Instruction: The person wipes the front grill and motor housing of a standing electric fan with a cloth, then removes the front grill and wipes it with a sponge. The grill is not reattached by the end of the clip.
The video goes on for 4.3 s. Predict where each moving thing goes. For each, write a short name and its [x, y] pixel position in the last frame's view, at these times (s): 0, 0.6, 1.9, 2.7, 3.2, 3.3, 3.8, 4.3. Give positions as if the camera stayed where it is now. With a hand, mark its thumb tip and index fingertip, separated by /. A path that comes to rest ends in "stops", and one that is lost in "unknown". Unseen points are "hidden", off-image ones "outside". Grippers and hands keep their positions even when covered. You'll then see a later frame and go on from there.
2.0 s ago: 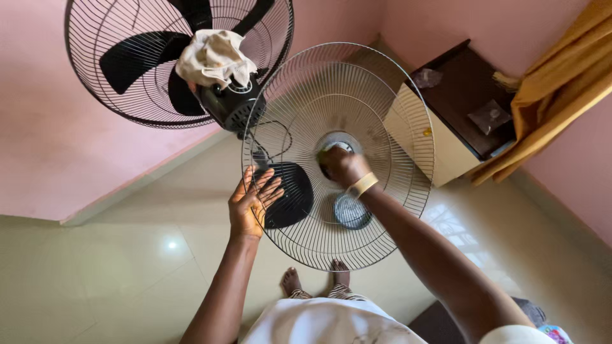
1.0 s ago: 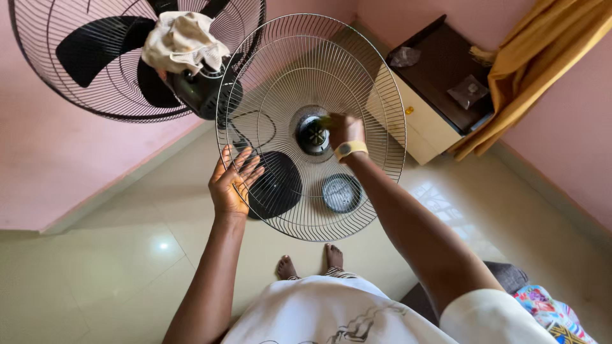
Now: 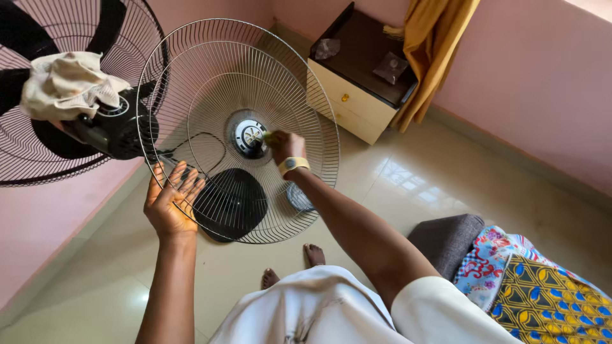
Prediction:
round wire fan grill: [243, 133] [250, 133] [267, 131] [253, 134] [253, 130] [253, 131] [256, 131] [253, 137]
green mesh sponge: [270, 140] [266, 124] [241, 138] [255, 124] [301, 105] [301, 102] [254, 163] [261, 135]
left hand: [175, 181]/[160, 161] [179, 192]/[166, 156] [188, 208]/[178, 168] [178, 211]/[164, 175] [175, 216]/[162, 178] [175, 217]/[163, 180] [183, 215]/[168, 178] [181, 220]/[167, 184]
right hand: [265, 143]/[261, 142] [263, 132]/[260, 120] [261, 126]/[257, 119] [257, 125]/[257, 114] [317, 96]/[295, 90] [323, 89]/[302, 87] [258, 163]/[247, 161] [265, 137]/[257, 128]

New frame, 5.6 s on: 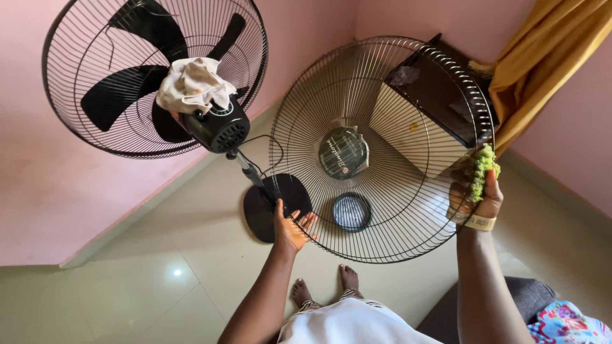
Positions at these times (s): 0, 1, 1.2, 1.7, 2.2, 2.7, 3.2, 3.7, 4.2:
round wire fan grill: [373, 151] [353, 184] [348, 173] [338, 177] [338, 170] [338, 171] [329, 171] stops
green mesh sponge: [481, 170] [384, 255] [363, 217] [335, 173] [328, 184] [318, 190] [314, 195] [322, 218] [345, 176]
left hand: [278, 200]/[299, 211] [279, 202]/[286, 191] [286, 213]/[288, 193] [289, 239]/[286, 214] [284, 240]/[283, 215] [284, 242]/[282, 211] [276, 249]/[274, 217] [266, 248]/[267, 217] [266, 247]/[267, 216]
right hand: [494, 172]/[478, 162] [383, 271]/[372, 255] [356, 216]/[357, 212] [334, 174]/[344, 176] [327, 184]/[327, 180] [319, 196]/[317, 193] [305, 193]/[306, 194] [319, 214]/[315, 213] [346, 178]/[349, 177]

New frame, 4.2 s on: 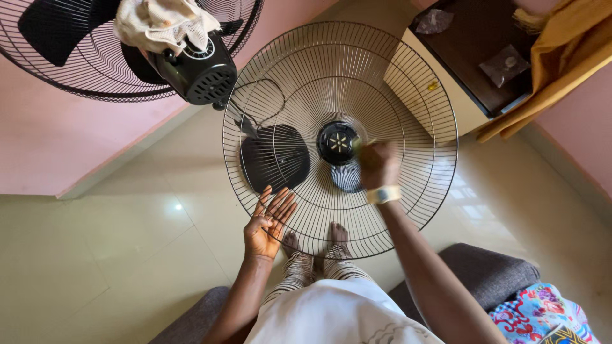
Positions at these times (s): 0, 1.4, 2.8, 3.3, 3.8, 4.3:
round wire fan grill: [339, 141] [333, 140] [331, 128] [331, 115] [333, 111] [328, 119]
green mesh sponge: [360, 148] [362, 175] [347, 180] [355, 142] [345, 137] [336, 148]
left hand: [268, 221]/[271, 186] [268, 217]/[269, 183] [268, 202]/[269, 170] [266, 184]/[267, 154] [266, 178]/[268, 149] [265, 183]/[266, 156]
right hand: [360, 151]/[364, 150] [362, 169]/[363, 163] [348, 177]/[343, 175] [352, 147]/[350, 144] [341, 146]/[341, 139] [335, 162]/[332, 151]

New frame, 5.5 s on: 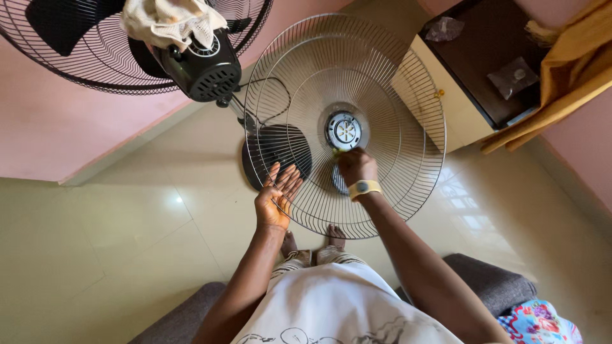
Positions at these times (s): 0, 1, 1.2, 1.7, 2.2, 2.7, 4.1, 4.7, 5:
round wire fan grill: [344, 128] [345, 131] [349, 125] [346, 126] [352, 127] [362, 134] [354, 141] [343, 142] [337, 143]
green mesh sponge: [341, 155] [312, 167] [331, 141] [306, 155] [333, 138] [348, 120] [293, 188] [342, 159] [335, 219]
left hand: [277, 190]/[279, 164] [276, 195]/[279, 166] [279, 196]/[281, 166] [275, 197]/[279, 163] [274, 202]/[281, 168] [276, 205]/[284, 172] [284, 193]/[289, 168] [284, 196]/[289, 175] [283, 196]/[286, 173]
right hand: [336, 155]/[331, 155] [321, 161]/[315, 164] [327, 148]/[327, 149] [312, 160]/[314, 160] [339, 138]/[332, 140] [354, 113]/[355, 104] [305, 191]/[299, 186] [337, 173]/[340, 164] [343, 218]/[331, 210]

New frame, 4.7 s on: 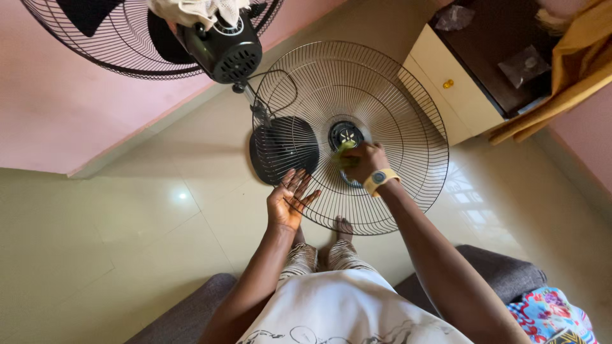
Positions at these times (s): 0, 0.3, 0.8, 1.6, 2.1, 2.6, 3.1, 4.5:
round wire fan grill: [349, 138] [342, 138] [349, 134] [351, 136] [355, 142] [357, 146] [366, 158] [363, 162]
green mesh sponge: [347, 155] [340, 215] [324, 206] [336, 183] [311, 181] [311, 169] [320, 153] [340, 165]
left hand: [290, 192]/[294, 171] [288, 192]/[291, 168] [289, 191]/[294, 167] [292, 191]/[297, 167] [297, 195]/[302, 169] [299, 199]/[304, 175] [335, 196]/[332, 181] [302, 205]/[305, 175]
right hand: [343, 168]/[346, 159] [348, 213]/[336, 206] [330, 222]/[320, 210] [344, 199]/[336, 189] [320, 183]/[316, 169] [320, 169]/[315, 161] [310, 170]/[323, 148] [334, 173]/[333, 166]

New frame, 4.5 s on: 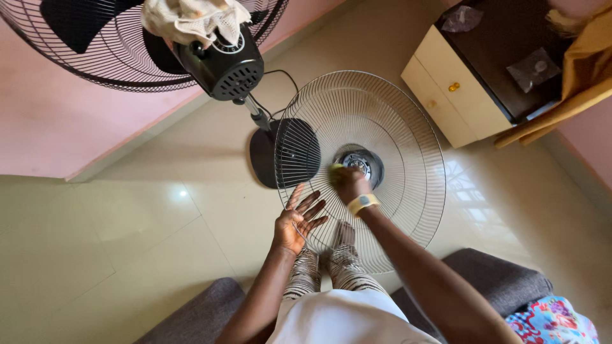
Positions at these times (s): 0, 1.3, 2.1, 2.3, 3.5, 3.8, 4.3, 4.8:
round wire fan grill: [360, 171] [338, 139] [346, 146] [346, 144] [344, 149] [351, 152] [363, 167] [328, 194]
green mesh sponge: [337, 172] [312, 155] [298, 171] [307, 161] [334, 207] [308, 166] [317, 151] [356, 208]
left hand: [297, 215]/[301, 183] [286, 183]/[287, 152] [285, 195]/[290, 160] [283, 198]/[289, 163] [279, 203]/[284, 166] [286, 206]/[291, 169] [338, 212]/[328, 180] [270, 153]/[291, 177]
right hand: [331, 181]/[330, 174] [315, 160]/[313, 153] [305, 171]/[306, 160] [315, 158]/[310, 146] [333, 206]/[329, 203] [313, 175]/[313, 166] [305, 163]/[318, 143] [360, 226]/[352, 205]

